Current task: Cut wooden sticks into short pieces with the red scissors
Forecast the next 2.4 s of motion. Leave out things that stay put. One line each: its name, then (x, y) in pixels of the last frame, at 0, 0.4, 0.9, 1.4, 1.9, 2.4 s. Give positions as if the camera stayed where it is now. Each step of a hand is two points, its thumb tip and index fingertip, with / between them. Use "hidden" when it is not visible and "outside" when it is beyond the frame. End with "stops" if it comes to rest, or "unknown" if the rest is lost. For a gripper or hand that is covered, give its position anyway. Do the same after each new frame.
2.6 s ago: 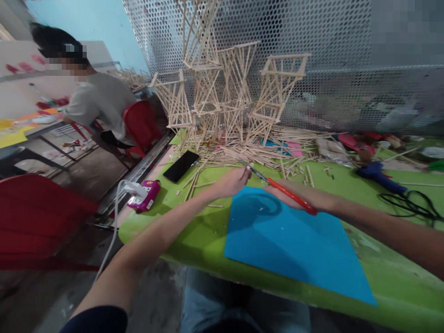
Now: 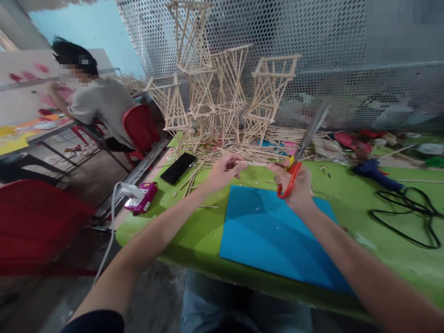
red and yellow handled scissors: (297, 159) (285, 169) (280, 171) (276, 174) (273, 176) (281, 166)
short wooden stick bundle: (254, 164) (249, 167) (245, 170) (247, 203) (245, 206) (254, 178)
left hand: (247, 166)/(245, 164) (247, 167)/(247, 161) (246, 168)/(246, 168) (251, 201)/(252, 199) (252, 205)/(251, 202) (263, 184)/(262, 185)
right hand: (268, 166)/(283, 167) (257, 173)/(270, 176) unknown

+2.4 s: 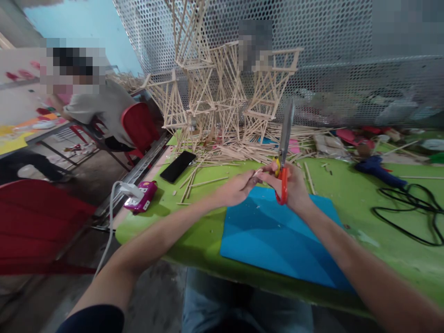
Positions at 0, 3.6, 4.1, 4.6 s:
red and yellow handled scissors: (282, 164) hidden (279, 192) (280, 193)
short wooden stick bundle: (255, 176) (250, 173) (252, 176) (247, 170)
left hand: (264, 182)/(263, 182) (255, 169)/(251, 181) (258, 172)/(251, 182) (254, 167)/(246, 177)

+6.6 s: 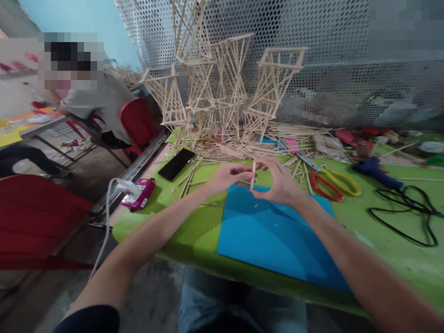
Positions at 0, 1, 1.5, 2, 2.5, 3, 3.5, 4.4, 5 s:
short wooden stick bundle: (253, 176) (251, 177) (252, 176) (249, 180) (248, 181) (254, 168) (261, 161) (256, 166) (257, 167)
short wooden stick: hidden hidden hidden hidden hidden (229, 145) (243, 168) (247, 175) (246, 163)
left hand: (254, 177)/(257, 173) (219, 158)/(218, 158) (223, 154)/(223, 154) (236, 148)/(236, 147) (245, 151)/(238, 148) (229, 149)/(224, 156) (246, 171)/(246, 176) (253, 178)/(251, 179) (251, 170)/(250, 169)
right hand: (252, 189)/(252, 162) (249, 192)/(250, 163) (251, 190)/(251, 164) (248, 195)/(248, 169) (247, 196)/(245, 169) (249, 180)/(257, 158) (253, 169)/(264, 155) (256, 173)/(256, 161) (251, 180)/(260, 154)

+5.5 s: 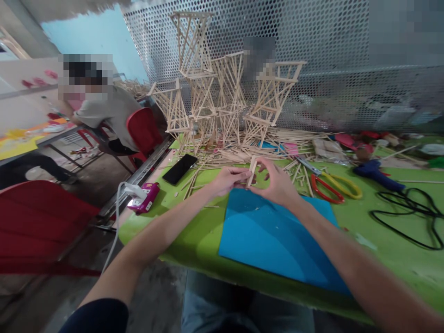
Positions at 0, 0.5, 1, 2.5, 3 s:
short wooden stick bundle: (253, 172) (252, 173) (251, 171) (252, 183) (254, 176)
left hand: (253, 174)/(254, 174) (253, 175)/(248, 175) (252, 176)/(249, 174) (247, 193)/(249, 194) (255, 175)/(260, 174)
right hand: (250, 187)/(253, 159) (248, 187)/(254, 160) (246, 186)/(254, 160) (256, 178)/(255, 178) (258, 173)/(256, 175)

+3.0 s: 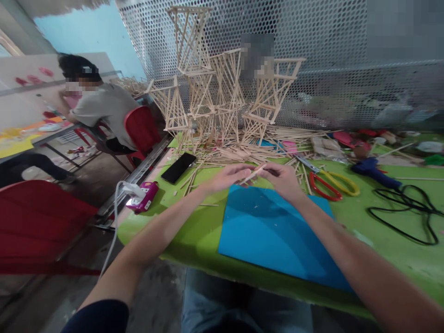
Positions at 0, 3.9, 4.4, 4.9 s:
red and yellow handled scissors: (320, 175) hidden (266, 181) (262, 181)
short wooden stick bundle: (253, 174) (243, 165) stops
left hand: (254, 173)/(259, 172) (246, 164)/(247, 175) (247, 164)/(246, 175) (245, 163)/(243, 174)

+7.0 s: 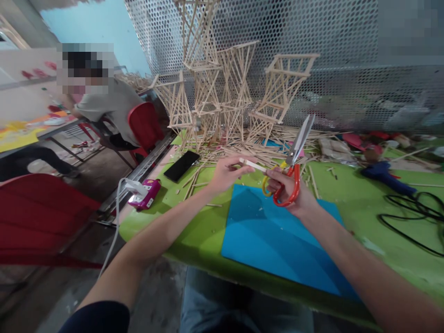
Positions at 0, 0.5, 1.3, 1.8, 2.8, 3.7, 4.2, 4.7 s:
red and yellow handled scissors: (291, 166) (295, 162) (284, 166) (280, 175) (276, 180) (279, 176) (298, 170) hidden
short wooden stick bundle: (254, 166) (253, 169) (259, 179) (250, 162) (252, 164) (251, 166) (248, 164) (249, 164)
left hand: (254, 169)/(256, 164) (253, 171)/(257, 168) (262, 186)/(264, 192) (252, 163)/(255, 172) (255, 165)/(260, 174) (255, 165)/(255, 176) (250, 163)/(255, 173) (251, 163)/(254, 173)
right hand: (266, 172)/(275, 174) (270, 167)/(280, 172) (260, 180)/(275, 176) (263, 181)/(275, 176) (262, 190)/(266, 190) (265, 179)/(282, 188) (290, 174)/(305, 176) unknown

